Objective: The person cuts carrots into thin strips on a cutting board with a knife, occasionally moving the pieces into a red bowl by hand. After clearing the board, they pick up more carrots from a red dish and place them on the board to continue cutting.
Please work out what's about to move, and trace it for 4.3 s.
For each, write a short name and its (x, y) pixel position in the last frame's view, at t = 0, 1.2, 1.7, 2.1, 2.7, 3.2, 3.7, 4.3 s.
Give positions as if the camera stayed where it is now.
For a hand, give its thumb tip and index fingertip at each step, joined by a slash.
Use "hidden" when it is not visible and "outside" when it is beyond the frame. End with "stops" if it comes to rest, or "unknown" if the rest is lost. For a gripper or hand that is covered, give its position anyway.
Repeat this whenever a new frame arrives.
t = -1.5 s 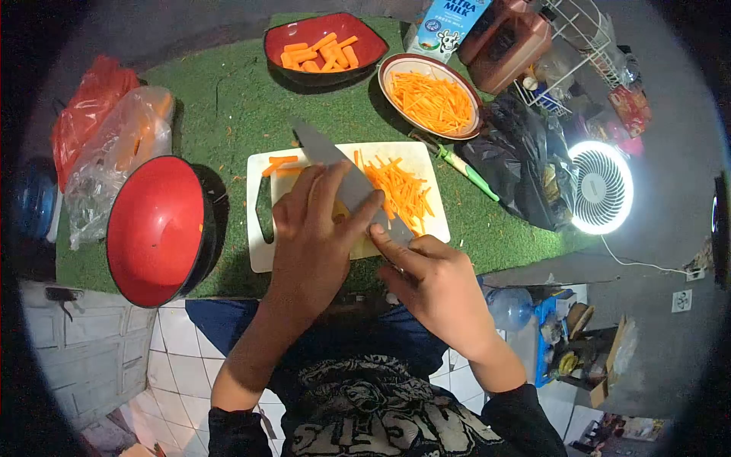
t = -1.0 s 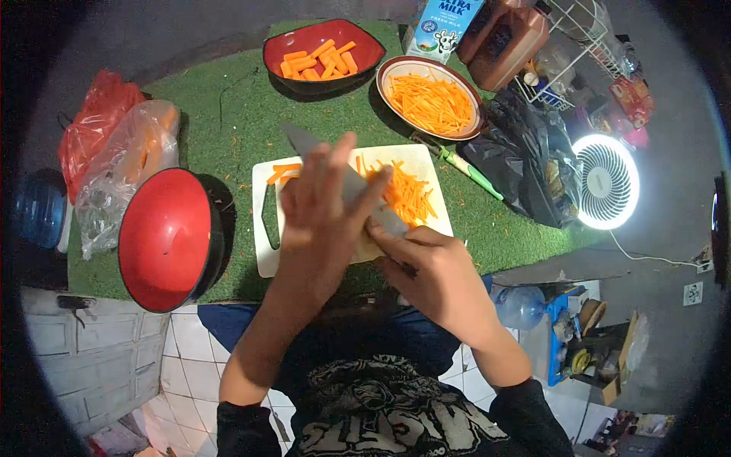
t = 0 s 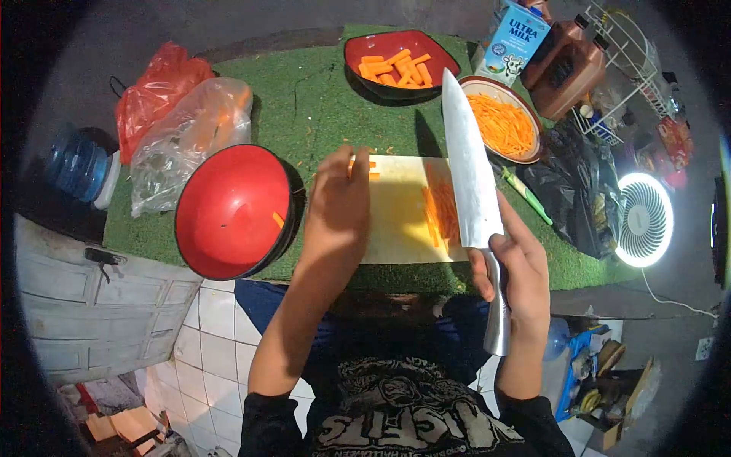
large steel chef's knife: (477, 206) (429, 219) (422, 212) (417, 210) (417, 208) (407, 197) (454, 200) (438, 212)
short carrot slice: (363, 176) (397, 225) (410, 215) (408, 214) (407, 215) (405, 212) hidden hidden
left hand: (352, 183)/(361, 152) (386, 238)/(389, 217) (406, 231)/(400, 212) (405, 231)/(402, 213) (403, 229)/(399, 217) (398, 230)/(399, 218) (424, 227)/(422, 213) (434, 228)/(446, 200)
right hand: (496, 241)/(488, 191) (446, 261)/(446, 203) (441, 265)/(436, 198) (436, 266)/(429, 197) (434, 259)/(429, 190) (419, 242)/(414, 176) (461, 239)/(467, 182) (449, 276)/(439, 237)

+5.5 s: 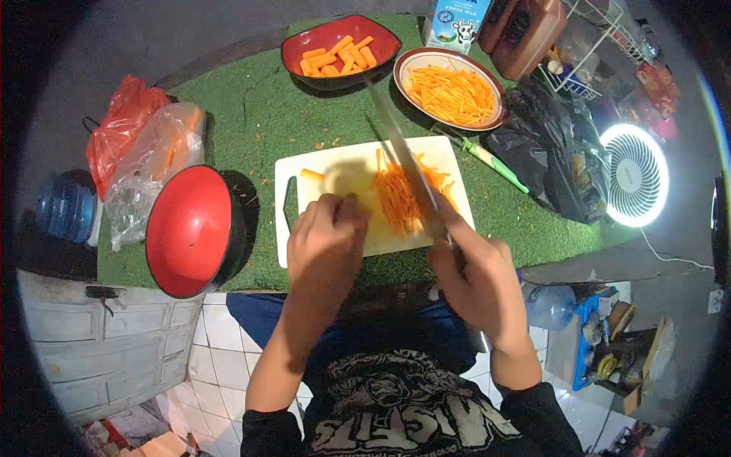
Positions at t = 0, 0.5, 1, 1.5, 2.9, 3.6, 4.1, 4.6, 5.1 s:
large steel chef's knife: (423, 197) (381, 203) (372, 201) (376, 203) (380, 194) (365, 195) (358, 185) (385, 185) (384, 223)
left hand: (364, 218)/(351, 207) (357, 225)/(340, 196) (362, 226)/(353, 197) (361, 228)/(351, 196) (354, 229)/(352, 199) (355, 227)/(354, 197) (351, 226)/(354, 195) (357, 224)/(351, 198) (330, 227)/(357, 193)
right hand: (441, 247)/(435, 193) (407, 247)/(395, 200) (394, 265)/(389, 198) (394, 276)/(399, 201) (400, 253)/(390, 186) (386, 269)/(385, 195) (373, 252)/(379, 190) (405, 214)/(388, 163) (393, 284)/(381, 237)

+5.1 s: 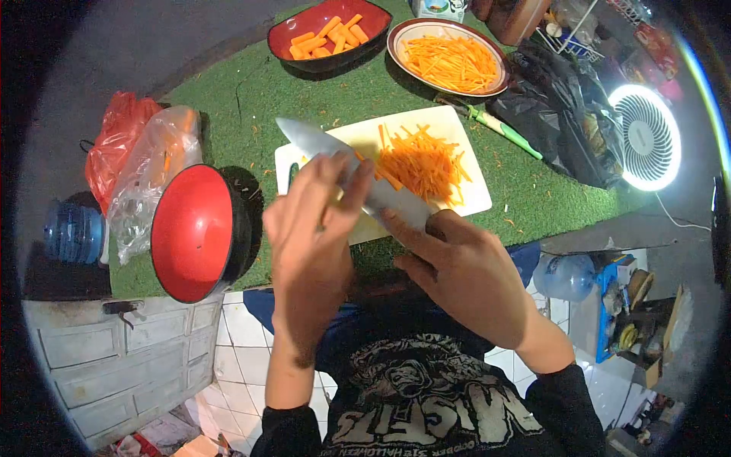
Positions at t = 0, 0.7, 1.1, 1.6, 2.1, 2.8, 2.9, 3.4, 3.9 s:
large steel chef's knife: (394, 201) (407, 183) (433, 173) (392, 182) (394, 176) (388, 178) stops
left hand: (336, 210)/(361, 171) (338, 221)/(353, 194) (344, 214)/(349, 183) (375, 204)/(357, 171) (367, 205)/(361, 176) (376, 204)/(366, 175) (377, 207)/(368, 177) (383, 203)/(366, 172) (379, 204)/(369, 178)
right hand: (409, 265)/(392, 216) (420, 247)/(408, 201) (458, 231)/(446, 162) (422, 243)/(406, 170) (431, 240)/(413, 166) (429, 247)/(405, 171) (428, 248)/(405, 170) (417, 259)/(416, 172) (421, 258)/(403, 176)

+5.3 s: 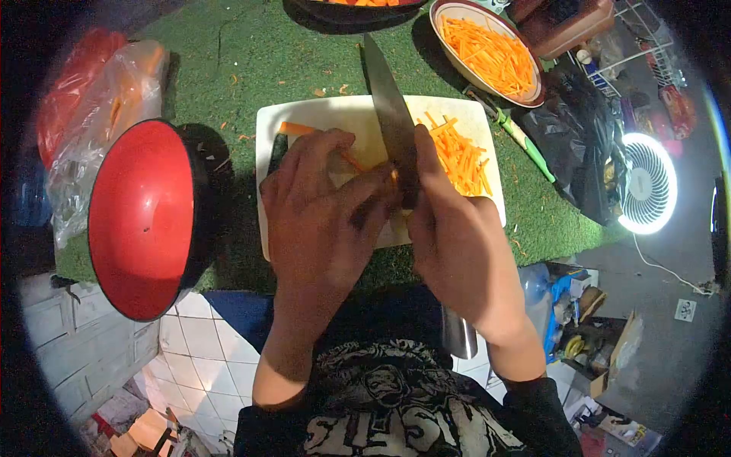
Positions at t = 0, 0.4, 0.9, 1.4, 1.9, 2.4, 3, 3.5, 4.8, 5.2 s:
large steel chef's knife: (403, 160) (442, 170) (442, 176) (466, 197) (450, 207) (472, 205) (421, 212) (428, 194) (434, 239) (450, 275)
left hand: (381, 208)/(379, 175) (386, 203)/(382, 172) (395, 198)/(434, 157) (323, 200)/(313, 147) (350, 204)/(336, 163) (376, 187)/(384, 157) (333, 219)/(323, 184) (384, 210)/(385, 173) (378, 194)/(378, 167) (376, 199)/(379, 174)
right hand: (423, 215)/(416, 136) (461, 216)/(457, 138) (439, 258)/(440, 204) (475, 259)/(482, 186) (466, 266)/(465, 195) (480, 258)/(489, 180) (445, 274)/(447, 190) (447, 267)/(458, 177) (470, 323)/(464, 238) (490, 347)/(483, 271)

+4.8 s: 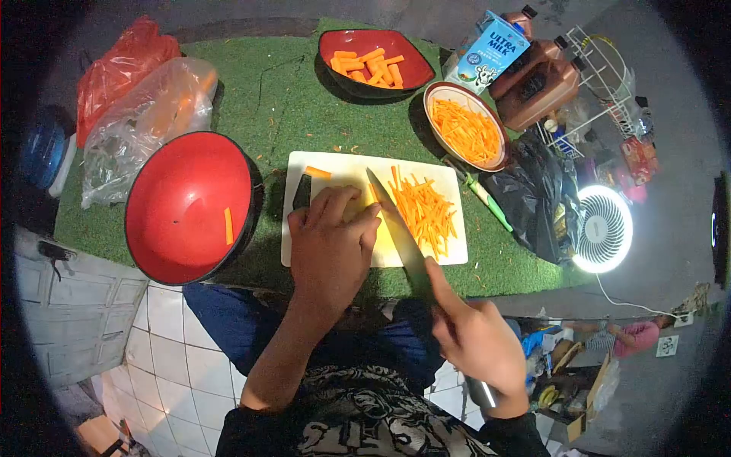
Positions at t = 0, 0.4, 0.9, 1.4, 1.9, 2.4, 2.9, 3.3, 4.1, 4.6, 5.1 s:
large steel chef's knife: (411, 258) (422, 283) (468, 280) (463, 269) (461, 267) (471, 269) (461, 259) (452, 255) (443, 251) (400, 241) (382, 219)
wide carrot slice: (318, 173) (318, 173) (318, 173) (318, 173) (318, 173) (318, 173) (318, 173) (329, 183) (354, 205) (357, 220) (364, 215)
left hand: (373, 227)/(375, 208) (371, 230)/(376, 212) (378, 232)/(391, 214) (396, 223)/(442, 205) (419, 231)/(457, 223) (417, 229)/(457, 221) (412, 220)/(454, 212) (399, 200)/(447, 180) (356, 216)/(350, 188) (350, 238)/(349, 211) (364, 231)/(352, 210)
right hand: (438, 324)/(433, 258) (454, 342)/(446, 281) (476, 312)/(477, 253) (450, 333)/(461, 283) (450, 318)/(463, 276) (458, 315)/(467, 274) (450, 314)/(458, 268) (446, 311)/(453, 268) (457, 308)/(461, 251) (403, 287)/(424, 220) (399, 271)/(401, 199)

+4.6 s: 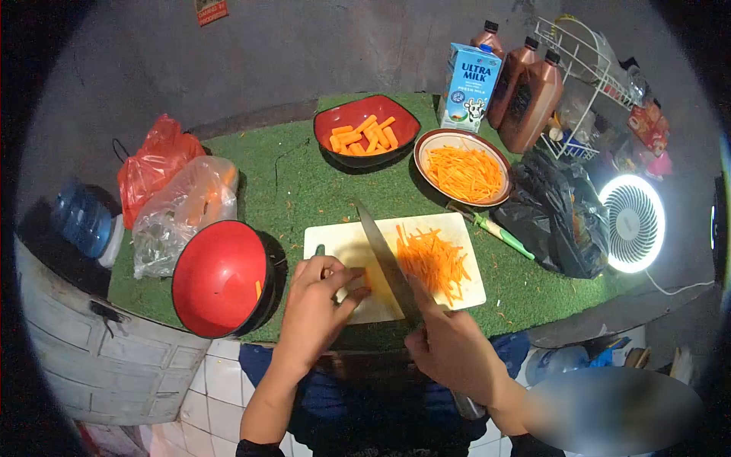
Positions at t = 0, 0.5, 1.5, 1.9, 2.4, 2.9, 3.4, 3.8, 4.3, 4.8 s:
large steel chef's knife: (402, 292) (384, 275) (382, 268) (369, 262) (375, 269) (376, 264) (367, 262) (397, 263) (415, 268) (429, 272)
left hand: (360, 296)/(356, 273) (373, 288)/(360, 271) (367, 288)/(359, 273) (367, 288)/(361, 273) (367, 287)/(358, 274) (367, 288)/(358, 273) (367, 287)/(359, 273) (372, 288)/(367, 273) (385, 288)/(401, 260) (399, 276)/(422, 247)
right hand: (412, 334)/(421, 269) (407, 320)/(396, 254) (395, 308)/(387, 246) (386, 302)/(375, 242) (392, 306)/(380, 247) (388, 295)/(378, 238) (382, 299)/(372, 240) (408, 289)/(409, 229) (429, 321)/(422, 286) (440, 322)/(429, 289)

